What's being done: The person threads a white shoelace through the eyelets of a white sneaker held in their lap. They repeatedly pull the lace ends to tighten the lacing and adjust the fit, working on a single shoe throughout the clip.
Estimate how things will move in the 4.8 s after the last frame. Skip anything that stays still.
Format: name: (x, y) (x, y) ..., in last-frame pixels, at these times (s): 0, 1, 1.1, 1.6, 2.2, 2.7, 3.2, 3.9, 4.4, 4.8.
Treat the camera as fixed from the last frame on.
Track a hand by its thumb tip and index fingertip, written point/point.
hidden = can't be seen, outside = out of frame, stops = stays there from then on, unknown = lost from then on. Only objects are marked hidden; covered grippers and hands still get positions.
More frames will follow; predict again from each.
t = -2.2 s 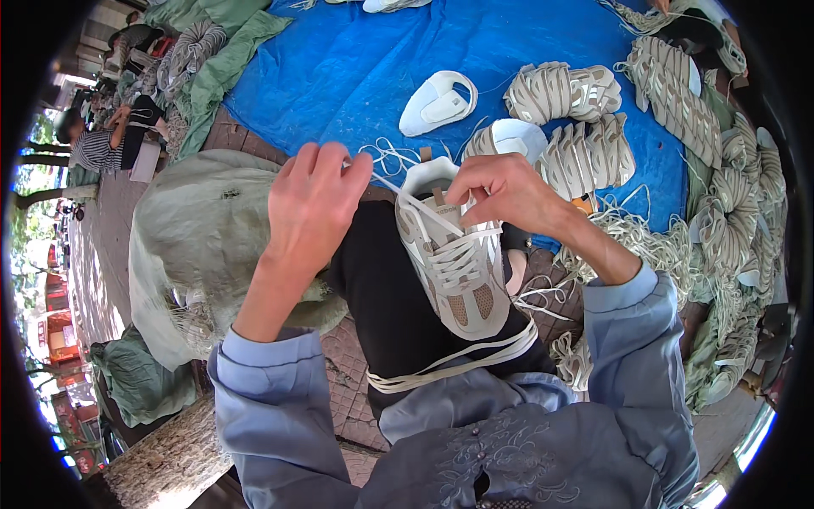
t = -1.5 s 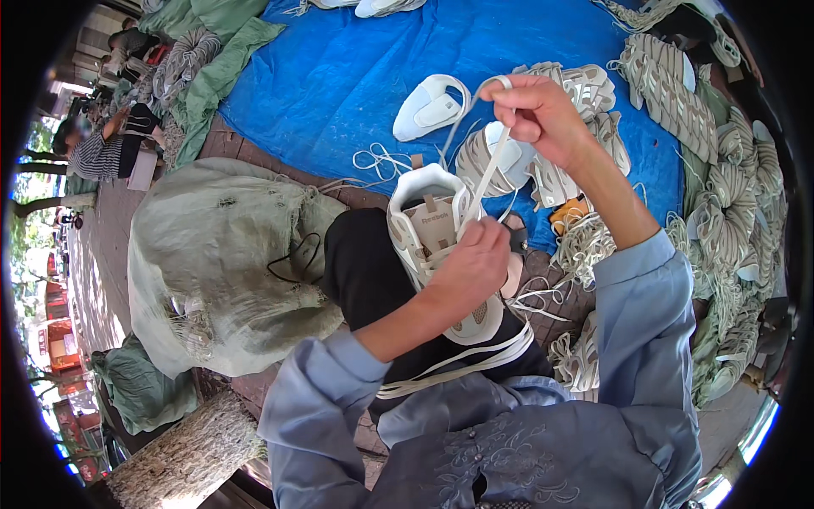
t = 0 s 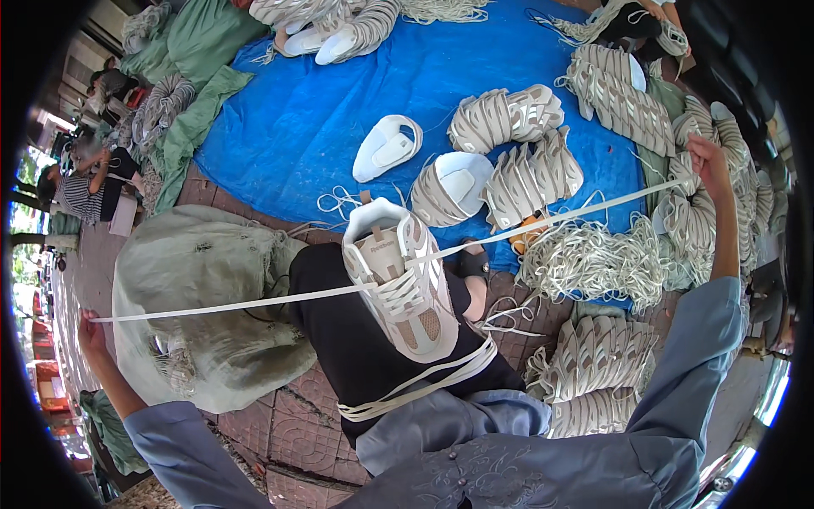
white and beige sneaker: (399, 280) (399, 280) (399, 280) (406, 282) (411, 292) (404, 292) stops
white shoelace: (404, 270) (376, 222) (384, 225) (408, 269) (408, 296) (401, 294) (395, 291) (399, 283) (395, 293) (396, 291)
left hand: (82, 306)/(83, 301) (384, 226)/(396, 228) (392, 228)/(403, 230) (380, 250)/(379, 239) (379, 259)/(380, 238) (373, 259)/(370, 240) (359, 274)/(359, 261) (377, 282)/(379, 265) (377, 286)/(380, 274) (378, 291)/(380, 280)
right hand: (693, 144)/(685, 134) (390, 234)/(374, 185) (389, 227)/(379, 210) (446, 220)/(442, 216) (427, 270)/(432, 269) (399, 288)/(393, 280) (424, 271)/(425, 268) (410, 270)/(413, 269) (408, 279)/(408, 275) (397, 270)/(397, 269)

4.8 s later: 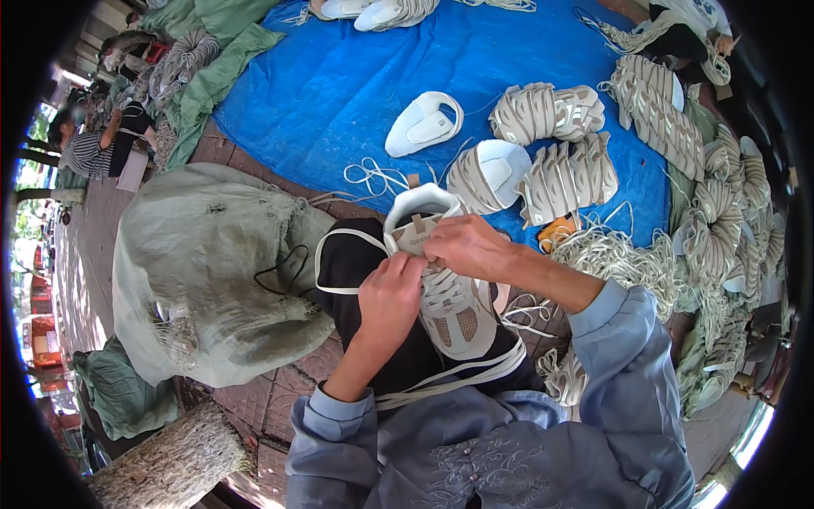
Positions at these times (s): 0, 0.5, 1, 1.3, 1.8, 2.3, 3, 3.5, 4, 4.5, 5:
white shoelace: (436, 282) (437, 288) (428, 291) (398, 295) (431, 282) (434, 288) (432, 292) (438, 294) (438, 289) (436, 289) (441, 294)
left hand: (415, 279)/(421, 269) (418, 277)/(420, 270) (410, 272)/(411, 267) (385, 263)/(390, 254) (401, 262)/(400, 256) (414, 279)/(416, 270) (406, 281)/(413, 272) (414, 284)/(424, 273) (411, 270)/(424, 262) (413, 267)/(420, 266) (422, 274)/(430, 269)
right hand: (438, 260)/(440, 259) (444, 260)/(443, 256) (444, 273)/(441, 270) (429, 289)/(429, 281) (441, 264)/(441, 261) (448, 269)/(446, 272) (440, 272)/(439, 271) (441, 274)/(445, 270) (448, 270)/(445, 267) (445, 272)/(443, 266) (443, 283)/(445, 277)

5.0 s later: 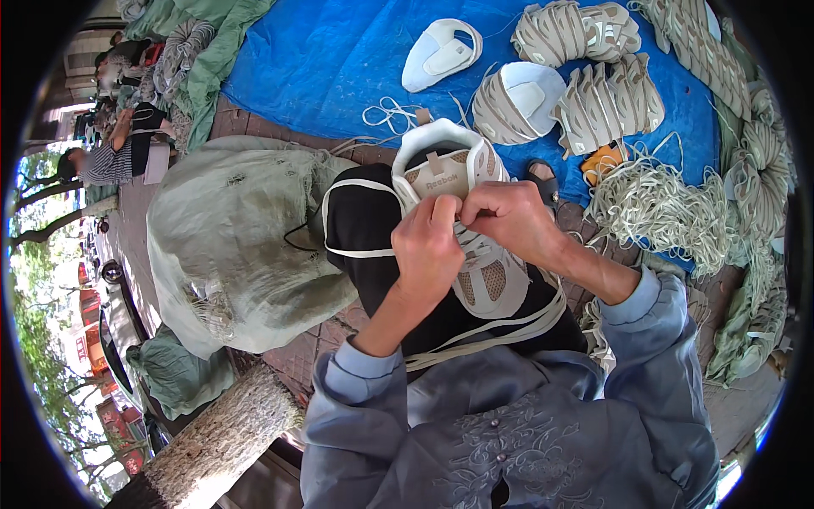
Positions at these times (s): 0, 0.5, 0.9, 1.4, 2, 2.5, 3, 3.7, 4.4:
white and beige sneaker: (467, 233) (464, 213) (464, 213) (465, 215) (473, 215) (471, 214) (462, 214) (469, 213) (461, 214)
white shoelace: (468, 238) (464, 224) (480, 228) (464, 224) (479, 228) (468, 227) (461, 216) (470, 209) (445, 212)
left hand: (445, 216)/(453, 210) (448, 229)/(450, 209) (470, 231)/(459, 213) (502, 257)/(488, 227) (449, 219)/(447, 215) (400, 218)/(400, 210) (170, 299)/(169, 296) (429, 226)/(429, 220) (346, 242)/(344, 242)
right hand: (471, 225)/(471, 218) (480, 190)/(476, 186) (475, 198)/(473, 196) (489, 191)/(490, 183) (494, 196)/(494, 190) (502, 178)/(505, 170) (596, 85)/(599, 81) (540, 166)/(531, 158) (496, 159)/(495, 155)

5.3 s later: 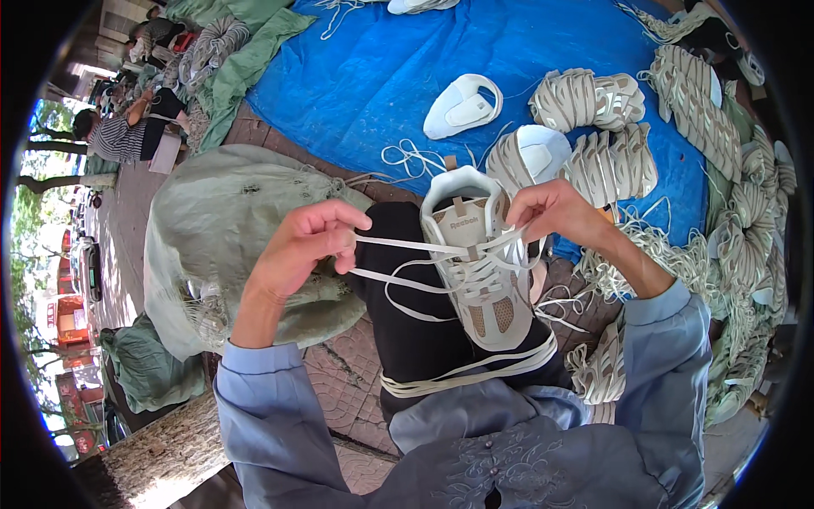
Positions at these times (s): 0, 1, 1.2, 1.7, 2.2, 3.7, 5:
left hand: (352, 237)/(365, 229) (338, 234)/(342, 224) (327, 232)/(341, 226) (311, 259)/(329, 249) (305, 273)/(314, 267) (350, 262)/(368, 253) (436, 262)/(432, 258)
right hand: (523, 240)/(512, 229) (529, 224)/(523, 220) (527, 226)/(522, 220) (535, 222)/(526, 219) (535, 225)/(526, 218) (529, 229)/(522, 219) (524, 224)/(521, 213)

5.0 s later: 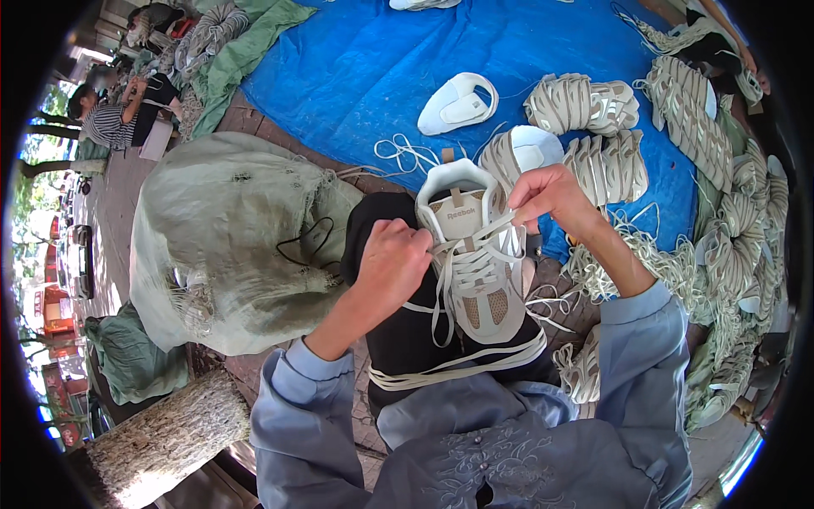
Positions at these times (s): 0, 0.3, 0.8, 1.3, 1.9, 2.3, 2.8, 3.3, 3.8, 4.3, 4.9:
white shoelace: (464, 247) (461, 244) (466, 244) (464, 252) (466, 249) (469, 246) (467, 247) (468, 246) (454, 244) (439, 242) (439, 240)
left hand: (427, 254)/(423, 249) (401, 244)/(399, 247) (423, 255)/(414, 254) (412, 250)/(408, 247) (415, 246)/(413, 241) (412, 247)/(409, 242) (407, 249)/(405, 246) (405, 245)/(402, 245) (303, 235)/(302, 235) (215, 225)/(214, 227) (249, 227)/(248, 222)
right hand: (517, 217)/(514, 206) (515, 222)/(510, 209) (518, 173)/(512, 163) (521, 242)/(524, 245) (515, 228)/(518, 225) (565, 253)/(546, 222) (549, 211)/(539, 192) (551, 230)/(527, 183) (514, 250)/(502, 230) (486, 228)/(472, 225) (478, 237)/(471, 233)

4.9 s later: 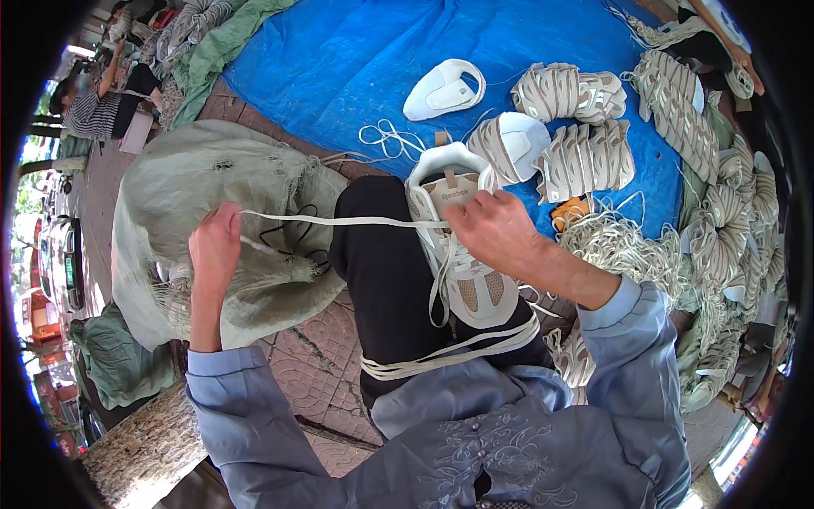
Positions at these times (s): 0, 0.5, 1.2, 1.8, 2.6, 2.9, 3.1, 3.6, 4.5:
white shoelace: (432, 225) (461, 250) (479, 260) (457, 252) (465, 244) (469, 248) stops
left hand: (234, 214)/(234, 209) (431, 245)/(440, 233) (473, 237)/(476, 233) (428, 235)/(436, 223) (446, 226)/(450, 224) (450, 223)/(456, 217) (455, 236)/(464, 227) (469, 234)/(473, 217) (456, 219)/(462, 207)
right hand: (472, 223)/(465, 218) (487, 239)/(480, 228) (480, 235)/(482, 225) (486, 263)/(500, 250) (486, 237)/(482, 226) (473, 236)/(475, 226) (479, 227)/(487, 224) (494, 230)/(503, 232) (479, 238)/(482, 232)

